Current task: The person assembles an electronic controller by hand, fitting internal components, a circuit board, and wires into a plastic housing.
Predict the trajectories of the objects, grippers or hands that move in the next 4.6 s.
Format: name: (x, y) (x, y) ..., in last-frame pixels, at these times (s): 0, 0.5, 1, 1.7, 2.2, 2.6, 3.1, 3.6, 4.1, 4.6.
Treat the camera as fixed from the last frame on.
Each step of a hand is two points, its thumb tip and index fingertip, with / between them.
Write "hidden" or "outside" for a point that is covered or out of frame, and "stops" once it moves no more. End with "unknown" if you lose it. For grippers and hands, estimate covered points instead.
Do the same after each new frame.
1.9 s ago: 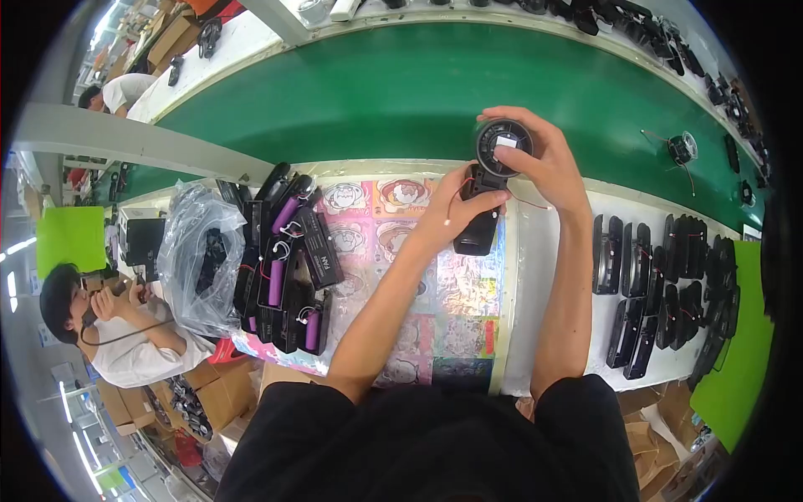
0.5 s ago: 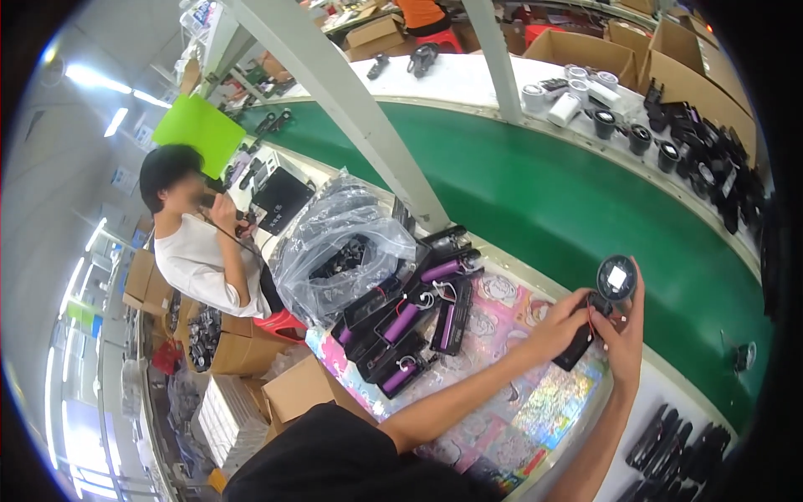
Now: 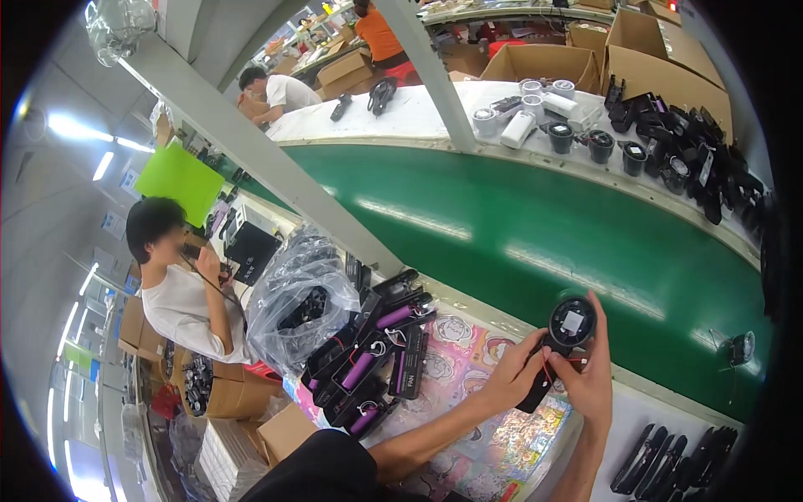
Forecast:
black handheld fan assembly: (558, 351) (559, 338) (597, 286) (605, 237) (574, 228) stops
round fan head with wires: (738, 349) (738, 349) (738, 349) (738, 349) (738, 349) (738, 349) (738, 349) (738, 349) (745, 314) (585, 350)
left hand: (544, 352)/(551, 333) (546, 339)/(554, 321) (599, 286)/(598, 283) (607, 236)/(602, 231) (680, 355)/(764, 237) (335, 394)/(313, 266) unknown
right hand: (554, 354)/(592, 292) (555, 349)/(592, 291) (617, 313)/(651, 282) (629, 305)/(649, 288) (642, 312)/(653, 301) (631, 305)/(641, 291) (630, 307)/(637, 293) (615, 307)/(622, 295) (644, 307)/(647, 294) (614, 309)/(604, 299)

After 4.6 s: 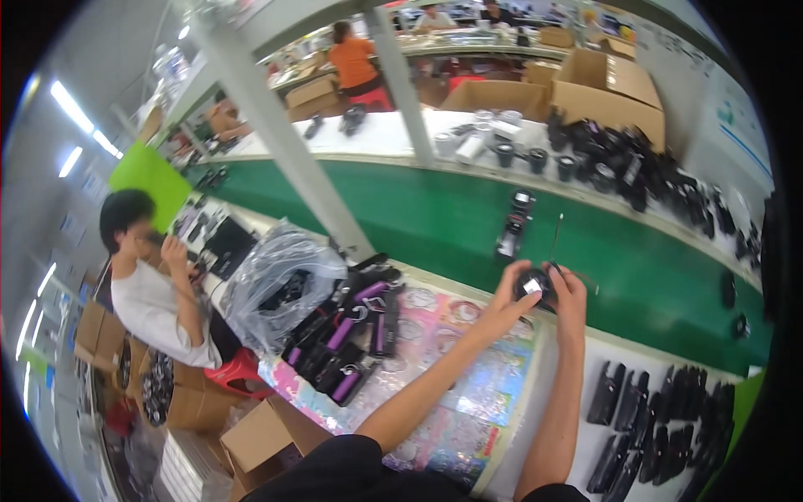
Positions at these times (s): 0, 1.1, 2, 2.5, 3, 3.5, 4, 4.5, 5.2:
round fan head with wires: (533, 287) (446, 274) (501, 285) (491, 286) (503, 315) (509, 299) stops
small black hinge bracket: hidden hidden (539, 239) (571, 253) (575, 250) (559, 247) (520, 282) (519, 272) (516, 285)
left hand: (540, 294)/(528, 262) (463, 287)/(467, 276) (508, 267)/(522, 273) (483, 266)/(501, 267) (515, 300)/(525, 313) (515, 280)/(530, 288) (499, 282)/(509, 291) (493, 276)/(506, 284) (503, 283)/(511, 296)
right hand: (554, 270)/(545, 266) (290, 302)/(298, 289) (531, 257)/(540, 231) (576, 246)/(574, 242) (582, 247)/(579, 234) (567, 246)/(568, 229) (519, 285)/(521, 274) (524, 279)/(522, 258) (521, 291)/(512, 273)

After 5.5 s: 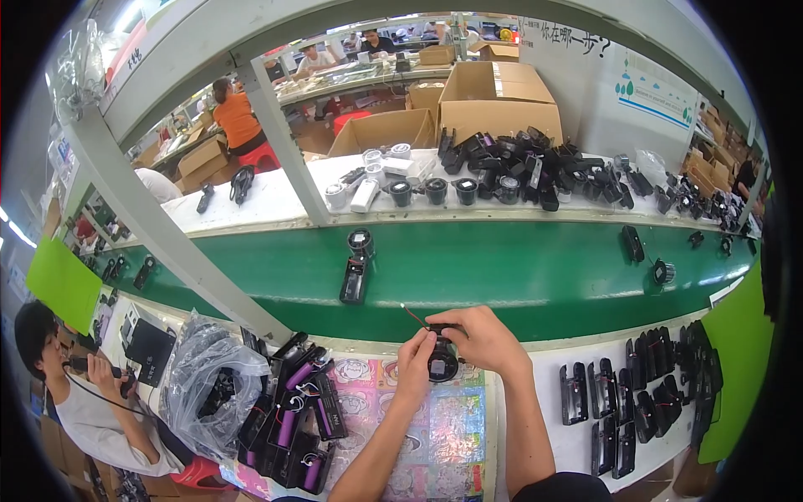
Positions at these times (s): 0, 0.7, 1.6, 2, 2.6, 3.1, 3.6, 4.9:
round fan head with wires: (440, 361) (428, 354) (413, 352) (411, 352) (490, 276) (544, 292) (524, 306) (481, 288)
small black hinge bracket: (440, 329) (425, 326) (410, 319) (410, 320) (508, 243) (564, 224) (530, 240) (470, 270)
black plastic handle housing: (573, 394) (573, 394) (573, 394) (573, 394) (573, 394) (573, 394) (571, 380) (428, 349)
left hand: (431, 332)/(441, 341) (414, 331)/(424, 328) (394, 324)/(409, 324) (392, 322)/(405, 321) (472, 295)/(470, 280) (579, 403)/(549, 345) (562, 401)/(554, 352) (395, 333)/(424, 328)
right hand: (448, 333)/(434, 318) (434, 324)/(429, 318) (421, 327)/(414, 316) (409, 328)/(409, 314) (499, 264)/(503, 256) (553, 285)/(553, 240) (509, 311)/(537, 253) (499, 276)/(486, 280)

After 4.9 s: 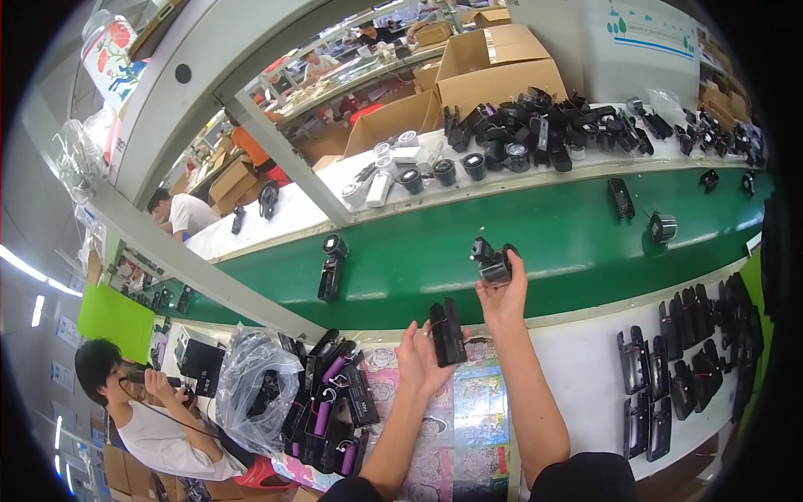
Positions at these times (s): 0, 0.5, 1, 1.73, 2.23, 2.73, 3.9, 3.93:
round fan head with wires: (496, 266) (492, 264) (470, 279) (442, 283) (438, 309) (441, 297) (438, 306) (437, 306)
small black hinge bracket: (482, 250) (470, 260) (457, 296) (443, 312) (440, 337) (444, 323) (444, 333) (443, 333)
black plastic handle housing: (447, 334) (447, 341) (449, 350) (446, 348) (447, 363) (448, 352) (450, 361) (449, 361)
left hand: (415, 321)/(445, 313) (424, 325)/(438, 307) (428, 325)/(450, 313) (437, 320)/(451, 310) (446, 335)/(451, 327) (454, 326)/(455, 317) (442, 325)/(455, 314) (445, 326)/(454, 314)
right hand: (511, 252)/(501, 257) (501, 252)/(490, 255) (478, 265)/(469, 270) (434, 292)/(437, 267) (431, 320)/(429, 285) (437, 307)/(433, 276) (436, 318)/(427, 285) (435, 318)/(427, 284)

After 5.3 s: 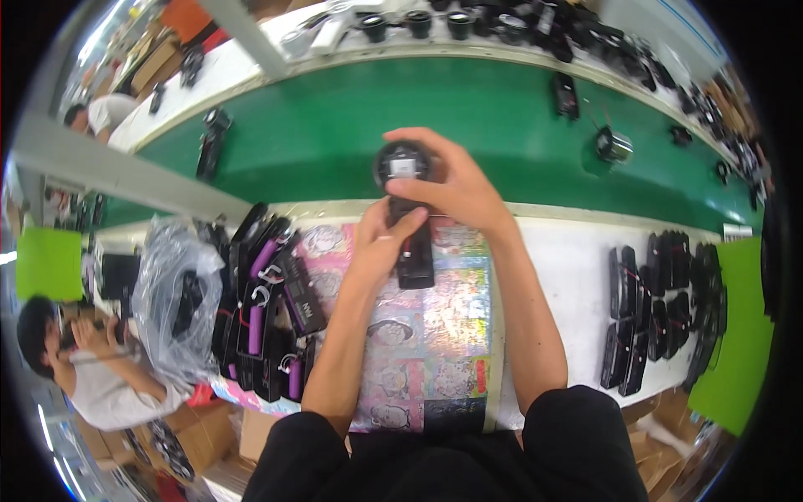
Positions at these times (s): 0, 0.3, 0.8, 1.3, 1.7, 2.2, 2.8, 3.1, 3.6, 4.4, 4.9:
round fan head with wires: (403, 167) (417, 150) (427, 78) (324, 83) stops
small black hinge bracket: (405, 207) (415, 187) (417, 101) (322, 105) stops
black plastic handle housing: (413, 251) (423, 230) (416, 129) (325, 131) stops
round fan head with wires: (612, 146) (612, 146) (604, 145) (587, 102) (383, 157) (415, 149) (429, 165) (422, 177) (394, 182) (379, 205) (391, 217)
small black hinge bracket: hidden hidden hidden hidden hidden hidden hidden (184, 300) (446, 235) (421, 226) (401, 142)
left hand: (424, 209)/(423, 196) (423, 189)/(424, 177) (421, 101)/(412, 109) (429, 157)/(407, 143) (401, 166)/(371, 145) (399, 157)/(408, 144) (418, 157)/(429, 149) (408, 168)/(411, 156) (386, 170)/(395, 158) (354, 171)/(373, 169) (377, 176)/(398, 185)
right hand: (396, 188)/(392, 143) (431, 146)/(443, 114) (589, 139)/(631, 153) (598, 115)/(581, 114) (408, 147)/(405, 138) (227, 266)/(220, 260) (204, 306)/(199, 296) (195, 307)/(178, 283) (456, 234)/(435, 226) (436, 229)/(427, 210) (416, 148)/(416, 128)

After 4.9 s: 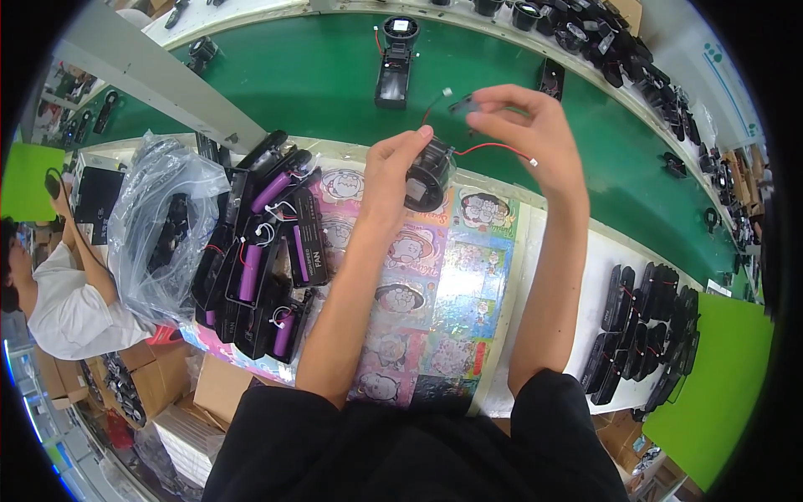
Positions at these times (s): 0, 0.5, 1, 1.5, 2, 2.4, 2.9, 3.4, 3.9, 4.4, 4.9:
round fan head with wires: (425, 178) (427, 181) (392, 175) (400, 173) (394, 168) (352, 131) (558, 93) (576, 109) (574, 104) (593, 108) (557, 95)
small black hinge bracket: (463, 105) (440, 140) (410, 130) (408, 126) (393, 124) (342, 103) (541, 58) (572, 74) (566, 72) (567, 86) (530, 124)
black plastic handle housing: (550, 79) (550, 79) (550, 79) (550, 79) (550, 79) (550, 79) (550, 79) (554, 68) (557, 59) (608, 126) (518, 174)
left hand: (423, 133)/(439, 147) (416, 130)/(436, 144) (378, 129)/(396, 129) (377, 127)/(397, 127) (362, 126)/(384, 125) (311, 106)/(339, 90) (466, 59)/(447, 42) (495, 89)/(465, 55) (485, 58)/(468, 46) (459, 81)/(486, 90) (480, 139)/(501, 144)
right hand: (480, 116)/(479, 97) (453, 146)/(450, 120) (419, 142)/(417, 118) (417, 140)/(412, 113) (410, 132)/(403, 122) (376, 147)/(379, 104) (582, 100)/(563, 87) (600, 122)/(577, 102) (599, 116)/(577, 99) (607, 109)/(594, 102) (570, 87)/(553, 84)

